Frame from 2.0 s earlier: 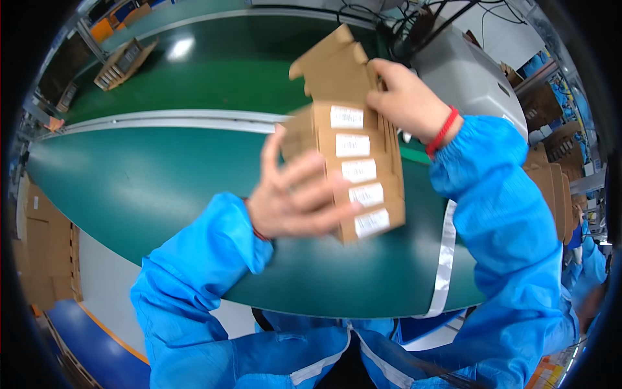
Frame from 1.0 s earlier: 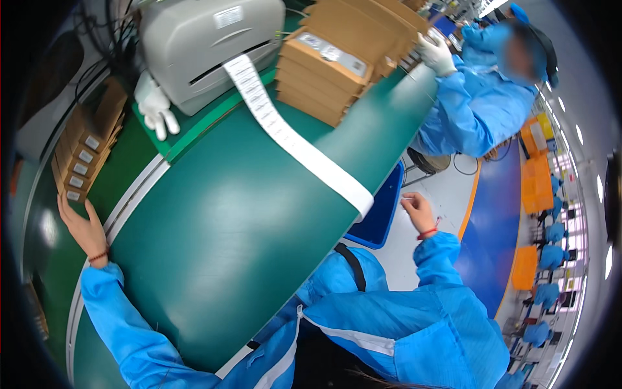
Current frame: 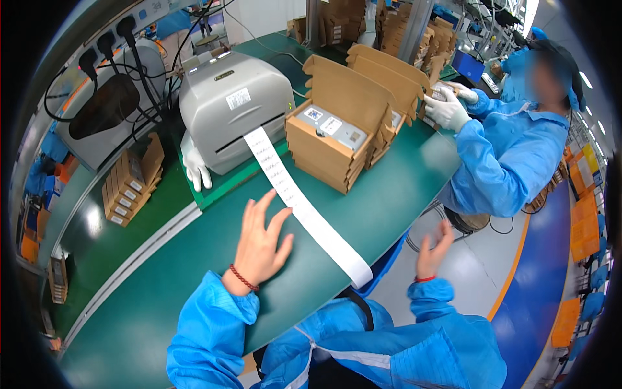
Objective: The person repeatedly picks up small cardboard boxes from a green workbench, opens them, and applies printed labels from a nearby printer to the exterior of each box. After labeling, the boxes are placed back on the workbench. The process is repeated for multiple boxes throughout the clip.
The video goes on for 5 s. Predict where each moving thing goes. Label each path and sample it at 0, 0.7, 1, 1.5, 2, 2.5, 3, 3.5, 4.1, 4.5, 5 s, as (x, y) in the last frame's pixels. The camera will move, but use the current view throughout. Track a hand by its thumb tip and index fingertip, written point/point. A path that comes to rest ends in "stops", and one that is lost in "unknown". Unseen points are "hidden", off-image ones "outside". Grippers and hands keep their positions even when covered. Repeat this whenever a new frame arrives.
stack of open cardboard boxes: (332, 138) (337, 149) (338, 149) (268, 232) (277, 275) (273, 283) (260, 271) (268, 269) (267, 267) (264, 263) (264, 260)
white label backing strip: (303, 209) (303, 209) (303, 209) (303, 209) (303, 209) (303, 209) (303, 209) (303, 209) (316, 189) (247, 191) (247, 191)
white barcode label: hidden hidden hidden hidden hidden hidden hidden hidden (328, 208) (261, 237) (237, 246)
left hand: (286, 235)/(288, 211) (303, 144)/(302, 136) (342, 205)/(310, 168) (285, 329)/(283, 319) (254, 321)/(297, 319) (273, 347)/(310, 335) (320, 330)/(317, 308) (285, 299)/(280, 300) (287, 296)/(276, 295) (285, 295)/(277, 289) (285, 293)/(278, 286)
right hand: (425, 236)/(442, 219) (366, 152)/(378, 133) (378, 149)/(374, 143) (329, 202)/(320, 187) (326, 276)/(320, 267) (307, 281)/(300, 274) (269, 234)/(262, 228) (311, 197)/(301, 169) (337, 204)/(337, 200) (269, 226)/(257, 223) (246, 234)/(242, 230)

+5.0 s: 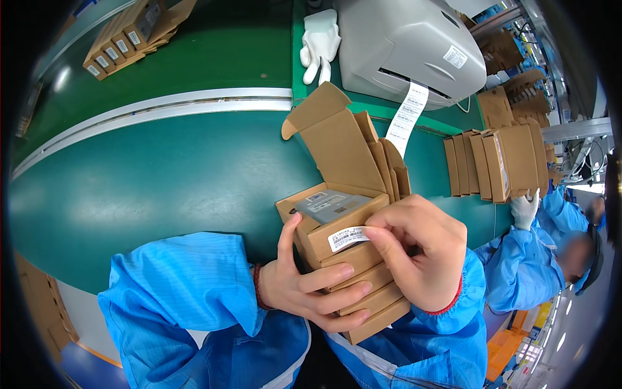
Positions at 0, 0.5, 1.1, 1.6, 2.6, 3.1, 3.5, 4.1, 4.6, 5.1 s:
stack of open cardboard boxes: (348, 255) (341, 254) (341, 257) (348, 253) (346, 244) (349, 243) (353, 240) (360, 236) (366, 230) (364, 225)
white label backing strip: (403, 124) (403, 124) (407, 188) (433, 191) (409, 134) (409, 134) (397, 178) (442, 180) (464, 165) (444, 165)
white barcode label: (349, 237) (334, 229) (316, 223) (334, 219) (344, 212) (333, 206) (331, 200) (344, 197) (353, 189) (357, 188)
white barcode label: hidden hidden (407, 212) (436, 209) (356, 241) (349, 234) (346, 229) (359, 226) (368, 220) (371, 217)
white barcode label: hidden hidden hidden hidden hidden hidden (393, 190) (442, 192) (478, 190) (381, 248)
left hand: (352, 305)/(365, 307) (344, 299)/(357, 304) (343, 293)/(354, 307) (348, 295)/(360, 301) (341, 294)/(354, 300) (337, 290)/(349, 295) (338, 291)/(351, 295) (344, 291)/(358, 292) (353, 282)/(368, 286) (357, 267)/(372, 278)
right hand: (375, 231)/(379, 225) (428, 216)/(454, 211) (413, 216)/(420, 208) (441, 217)/(448, 213) (375, 241)/(381, 238) (433, 187)/(460, 174) (398, 189)/(411, 158) (453, 193)/(458, 191) (488, 196)/(490, 196) (396, 247)/(405, 239)

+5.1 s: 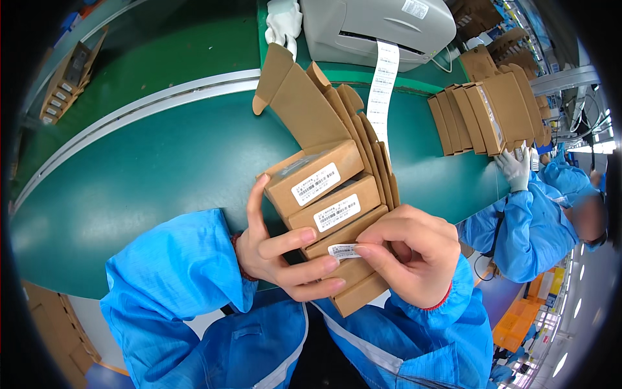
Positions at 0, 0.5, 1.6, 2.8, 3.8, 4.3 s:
stack of open cardboard boxes: (330, 222) (346, 222) (346, 214) (344, 210) (353, 214) (351, 214)
white label backing strip: (380, 102) (380, 102) (380, 102) (393, 140) (429, 164) (429, 164)
white barcode label: (316, 184) (315, 181) (318, 169) (311, 168) (330, 161) (328, 161)
white barcode label: (336, 212) (336, 210) (340, 200) (330, 196) (349, 191) (347, 193)
white barcode label: (345, 251) (350, 241) (353, 232) (343, 226) (360, 223) (359, 225)
white barcode label: hidden hidden (401, 266) (356, 250) (371, 249) (369, 252)
white barcode label: hidden hidden hidden (394, 138) (388, 288) (379, 291)
left hand: (332, 263)/(344, 278) (335, 267)/(347, 275) (339, 259)/(349, 270) (337, 258)/(348, 263) (340, 286)/(359, 268) (338, 287)/(356, 271)
right hand: (362, 247)/(369, 239) (419, 131)/(430, 121) (415, 256)/(421, 253) (397, 143)/(402, 125) (404, 282)/(411, 278) (394, 285)/(405, 275)

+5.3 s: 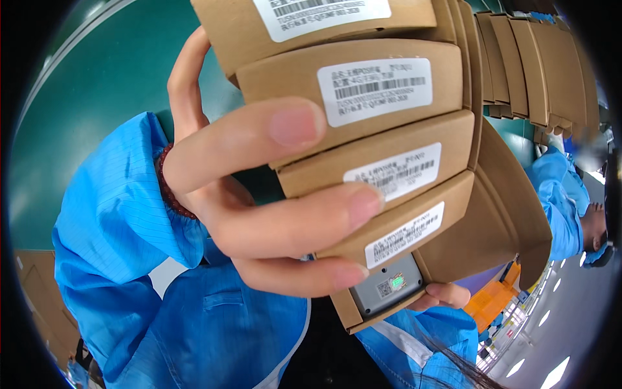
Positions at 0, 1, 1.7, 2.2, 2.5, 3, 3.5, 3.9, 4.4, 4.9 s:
stack of open cardboard boxes: (364, 141) outside hidden hidden hidden hidden hidden hidden hidden hidden
stack of open cardboard boxes: (530, 73) (530, 73) (530, 73) (530, 73) (530, 73) (530, 73) (468, 45) (461, 41) (453, 49) (412, 21)
left hand: (310, 238)/(324, 296) (316, 75)/(350, 2) unknown
right hand: (423, 285)/(437, 276) outside unknown

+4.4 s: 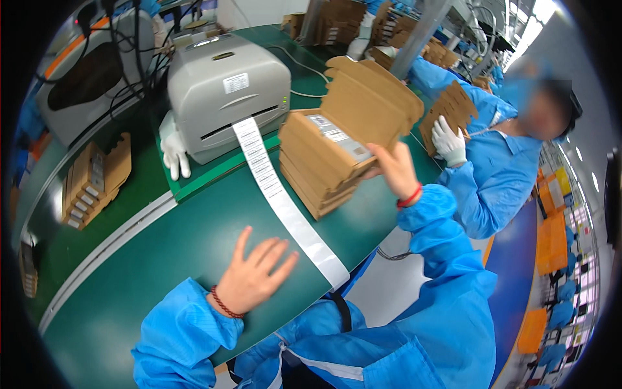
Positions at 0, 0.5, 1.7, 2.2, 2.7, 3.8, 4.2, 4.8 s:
stack of open cardboard boxes: (330, 156) (265, 233) (253, 253) (246, 255) (249, 251) (238, 238) (241, 239) (246, 237)
white label backing strip: (282, 206) (282, 206) (282, 206) (279, 191) (286, 164) (214, 147) stops
white barcode label: hidden hidden hidden (273, 188) (281, 166) (214, 217) (215, 213) (231, 220)
left hand: (276, 271)/(291, 255) (273, 300)/(294, 310) (282, 300)/(279, 289) (250, 289)/(247, 288) (254, 287)/(252, 281) (255, 277)/(252, 267) (254, 273)/(252, 265) (252, 270)/(249, 263)
right hand: (372, 144)/(364, 139) (317, 212)/(310, 185) (242, 195)/(252, 201) (272, 188)/(264, 172) (290, 167)/(289, 162) (219, 211)/(219, 206) (224, 204)/(222, 185) (275, 171)/(269, 151)

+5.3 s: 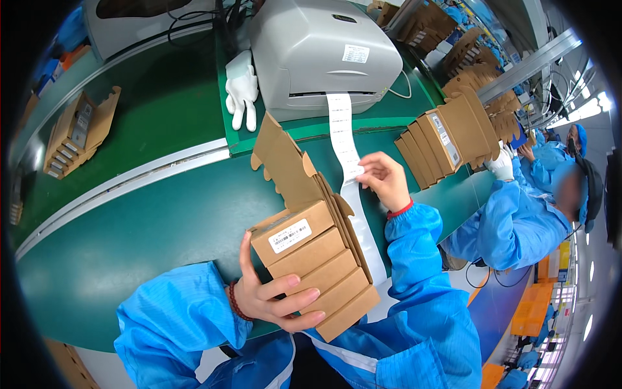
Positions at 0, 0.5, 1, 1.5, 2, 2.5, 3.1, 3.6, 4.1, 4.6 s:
stack of open cardboard boxes: (313, 265) (308, 262) (302, 260) (300, 257) (311, 250) (301, 248) (296, 247) (293, 244) (295, 243) (295, 239)
white label backing strip: (351, 177) (381, 165) (317, 147) (317, 147) (317, 147) (352, 167) (308, 136) (308, 136) (308, 136) (345, 154)
white barcode label: (290, 235) (292, 231) (294, 227) (296, 227) (292, 217) (279, 215) (282, 211) (280, 210) (278, 209) (274, 206)
white barcode label: (354, 173) (390, 171) (300, 260) (294, 251) (305, 243) (292, 239) (295, 238) (293, 237) (291, 235) (287, 232)
white barcode label: hidden hidden hidden hidden hidden (358, 168) (309, 255) (287, 258) (303, 259) (300, 255)
left hand: (312, 305)/(322, 310) (310, 304)/(319, 305) (307, 303)/(317, 305) (308, 299)/(317, 299) (308, 291)/(316, 290) (299, 293)/(304, 288) (297, 291)/(301, 296) (292, 286)/(298, 291) (291, 284)/(295, 287) (290, 280)/(293, 282)
right hand: (359, 178)/(358, 162) (401, 177)/(401, 175) (318, 252)/(324, 246) (312, 245)/(317, 237) (351, 152)/(352, 121) (356, 171)/(362, 163) (322, 258)/(326, 248) (304, 258)/(310, 251) (335, 207)/(365, 187) (350, 158)/(355, 150)

